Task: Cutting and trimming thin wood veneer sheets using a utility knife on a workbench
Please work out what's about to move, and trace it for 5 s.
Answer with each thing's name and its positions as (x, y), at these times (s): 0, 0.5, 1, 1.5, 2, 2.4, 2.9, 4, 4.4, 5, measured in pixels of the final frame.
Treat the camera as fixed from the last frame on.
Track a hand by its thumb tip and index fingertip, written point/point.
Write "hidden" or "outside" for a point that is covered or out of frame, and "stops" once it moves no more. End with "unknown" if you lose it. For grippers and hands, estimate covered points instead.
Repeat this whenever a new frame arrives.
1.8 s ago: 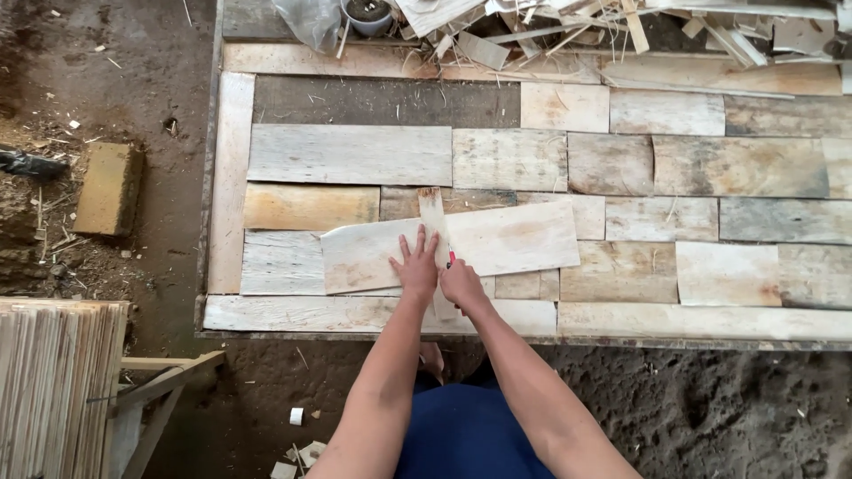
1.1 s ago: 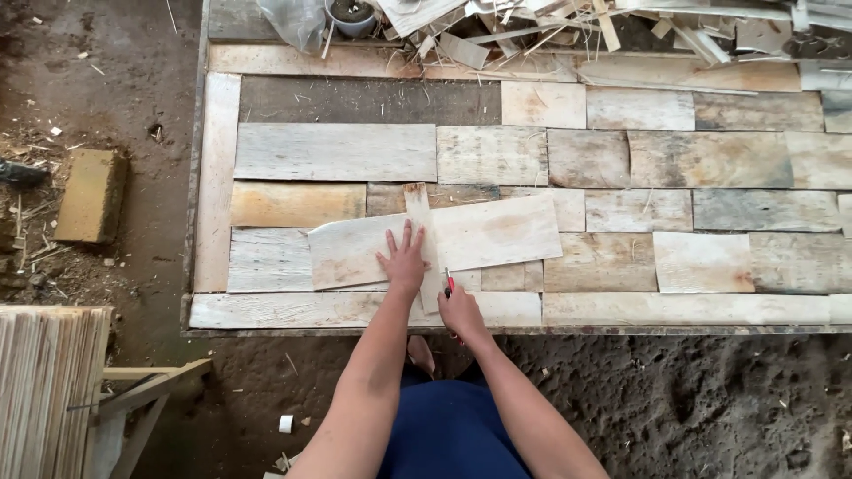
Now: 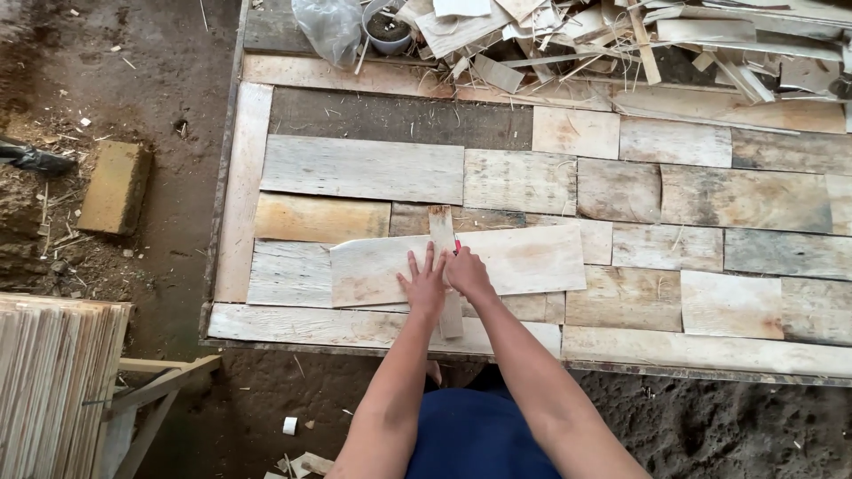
red utility knife: (457, 246) (462, 282) (468, 322) (468, 305) (627, 309) (645, 288) (652, 292) stops
narrow wood strip with brown tip: (445, 259) (444, 261) (445, 263) (447, 264) (618, 270) (651, 279) (644, 283) stops
pale rectangular veneer sheet: (497, 262) (497, 262) (497, 262) (497, 262) (497, 261) (500, 263) (498, 261) (526, 237) (555, 183) (510, 186)
left hand: (448, 288)/(444, 253) (445, 288)/(444, 251) (447, 288)/(443, 250) (444, 280)/(431, 248) (446, 270)/(442, 231) (446, 272)/(449, 234) (455, 240)/(451, 237) (440, 208)/(434, 232) (444, 214)/(429, 233) (450, 239)/(437, 244)
right hand: (448, 250)/(459, 259) (448, 286)/(462, 293) (456, 325)/(463, 330) (441, 321)/(468, 307) (576, 310)/(610, 316) (624, 300)/(639, 299) (585, 244)/(595, 245) (570, 215)/(580, 222) (616, 214)/(610, 218) (527, 245)/(530, 237)

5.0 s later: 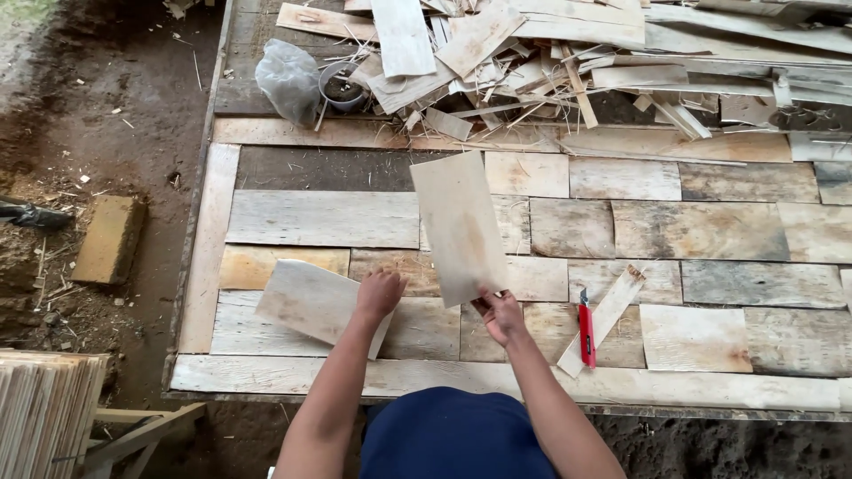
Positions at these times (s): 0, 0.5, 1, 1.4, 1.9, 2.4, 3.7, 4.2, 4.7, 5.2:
red utility knife: (586, 331) (586, 331) (586, 326) (537, 332) (466, 346) (523, 332) (475, 324) (478, 315) (486, 307) (443, 308)
pale rectangular veneer sheet: (458, 228) (434, 263) (430, 315) (433, 326) (427, 334) (491, 321) (443, 313) (440, 316) (441, 315) (421, 305)
left hand: (407, 280)/(397, 285) (415, 269)/(406, 254) (411, 314)/(403, 299) (410, 330)/(402, 312) (404, 338)/(392, 313) (384, 335)/(383, 323) (381, 339)/(384, 333) (429, 309)/(432, 293) (433, 310)/(440, 285) (434, 302)/(419, 281)
right hand: (480, 284)/(484, 276) (517, 306)/(532, 302) (577, 338)/(593, 331) (532, 328)/(539, 323) (457, 351)/(461, 347) (506, 334)/(522, 331) (467, 326)/(473, 326) (465, 326)/(473, 324) (468, 327)/(481, 323) (421, 326)/(441, 316)

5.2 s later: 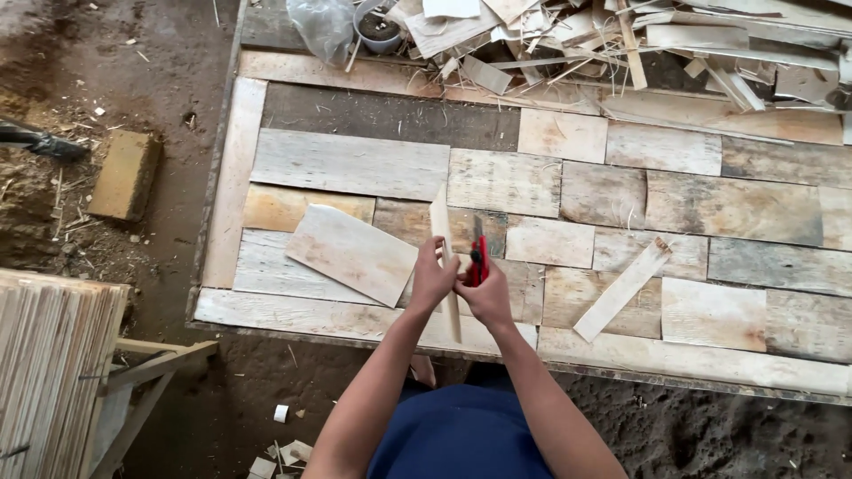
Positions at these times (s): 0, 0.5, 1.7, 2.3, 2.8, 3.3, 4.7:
red utility knife: (479, 258) (517, 260) (511, 268) (500, 246) (474, 224) (471, 221) (477, 217)
pale rectangular veneer sheet: (445, 259) (449, 253) (458, 271) stops
left hand: (457, 258)/(443, 237) (417, 249)/(415, 232) (433, 278)/(426, 258) (452, 278)/(455, 242) stops
right hand: (445, 280)/(465, 271) (485, 272)/(499, 268) (491, 286)/(498, 280) (492, 247)/(493, 251) (466, 229)/(476, 235) stops

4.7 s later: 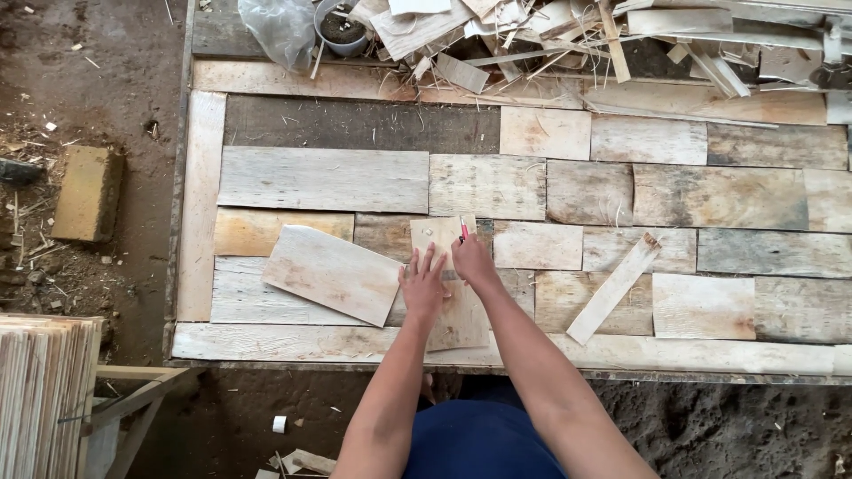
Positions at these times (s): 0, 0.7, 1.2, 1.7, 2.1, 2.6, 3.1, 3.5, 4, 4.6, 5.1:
red utility knife: (465, 232) (464, 235) (465, 249) (467, 272) (467, 277) (469, 288) (471, 305) (472, 302) (472, 325) (475, 339) (478, 354)
left hand: (449, 293)/(444, 255) (447, 291)/(444, 256) (445, 288)/(444, 254) (446, 291)/(444, 255) (450, 296)/(449, 265) (452, 310)/(450, 270) (452, 310)/(451, 271) (452, 326)/(456, 291) stops
right hand: (453, 240)/(464, 250) (459, 242)/(468, 251) (458, 258)/(469, 265) (460, 284)/(470, 289) (459, 290)/(468, 296) (460, 299)/(472, 303) (462, 316)/(472, 321) (462, 315)/(474, 318) (462, 337)/(474, 339) (468, 352)/(479, 354) (471, 366)/(482, 365)

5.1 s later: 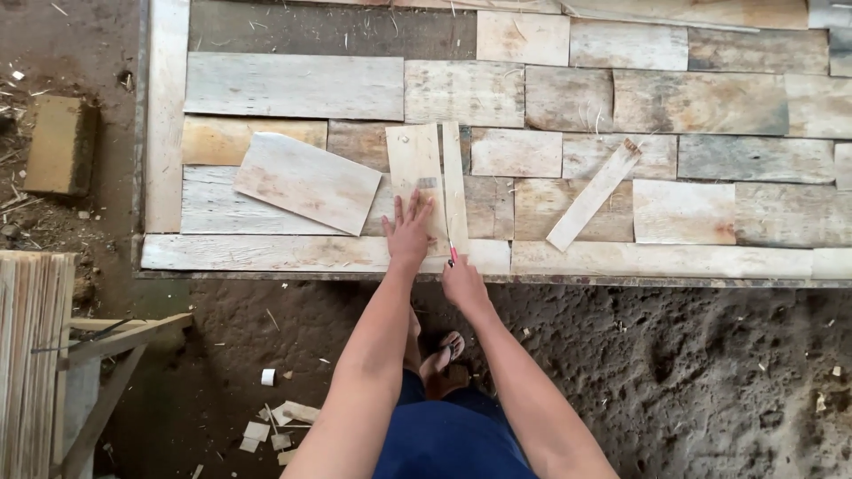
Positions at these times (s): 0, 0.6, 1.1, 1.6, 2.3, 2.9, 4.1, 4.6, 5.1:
red utility knife: (453, 255) (485, 263) (472, 241) (499, 223) (458, 159) (407, 102) (343, 9) stops
pale rectangular veneer sheet: (418, 190) (418, 192) (416, 192) (393, 154) (364, 129) (317, 93) (261, 18) stops
narrow pale veneer strip: (454, 186) (451, 187) (449, 188) (511, 166) (606, 113) stops
left hand: (433, 240)/(431, 201) (419, 237)/(410, 203) (417, 230)/(386, 208) (393, 199)/(378, 182) (399, 162)/(374, 147) (251, 107)/(233, 89) (203, 38)/(196, 29) (201, 46)/(197, 37) (211, 48)/(199, 37)
right hand: (445, 265)/(457, 269) (469, 272)/(476, 282) (452, 243)/(462, 251) (478, 208)/(485, 204) (427, 165)/(442, 167) (381, 107)/(395, 107) (324, 19)/(334, 18) (319, 18)/(327, 16) (324, 26)/(331, 24)

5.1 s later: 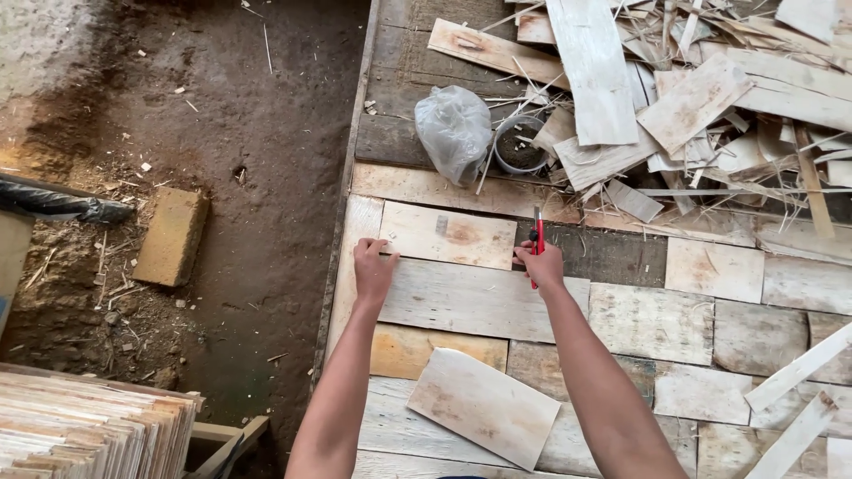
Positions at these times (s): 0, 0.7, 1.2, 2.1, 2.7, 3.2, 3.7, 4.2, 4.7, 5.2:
red utility knife: (537, 241) (538, 243) (563, 307) (581, 443) (695, 463) (705, 446) (716, 419) (677, 304) (693, 275) (763, 167)
pale veneer piece with clipped corner: (483, 407) (483, 407) (483, 407) (495, 416) (588, 448) (630, 469) (627, 404) (603, 278) (612, 238) (694, 74)
left hand: (397, 257)/(387, 245) (406, 263)/(399, 248) (424, 315)/(420, 312) (446, 377)/(434, 374) (511, 394)/(497, 392) (573, 415)/(562, 408) (556, 390)/(542, 377) (522, 383)/(517, 386) (571, 325)/(576, 310) (562, 327)/(561, 309)
right hand: (517, 253)/(521, 247) (516, 251)/(522, 244) (546, 300)/(540, 314) (558, 441)/(562, 443) outside/(692, 455) (693, 455)/(697, 441) (695, 422)/(693, 412) (657, 296)/(661, 301) (673, 271)/(681, 274) (747, 153)/(736, 159)

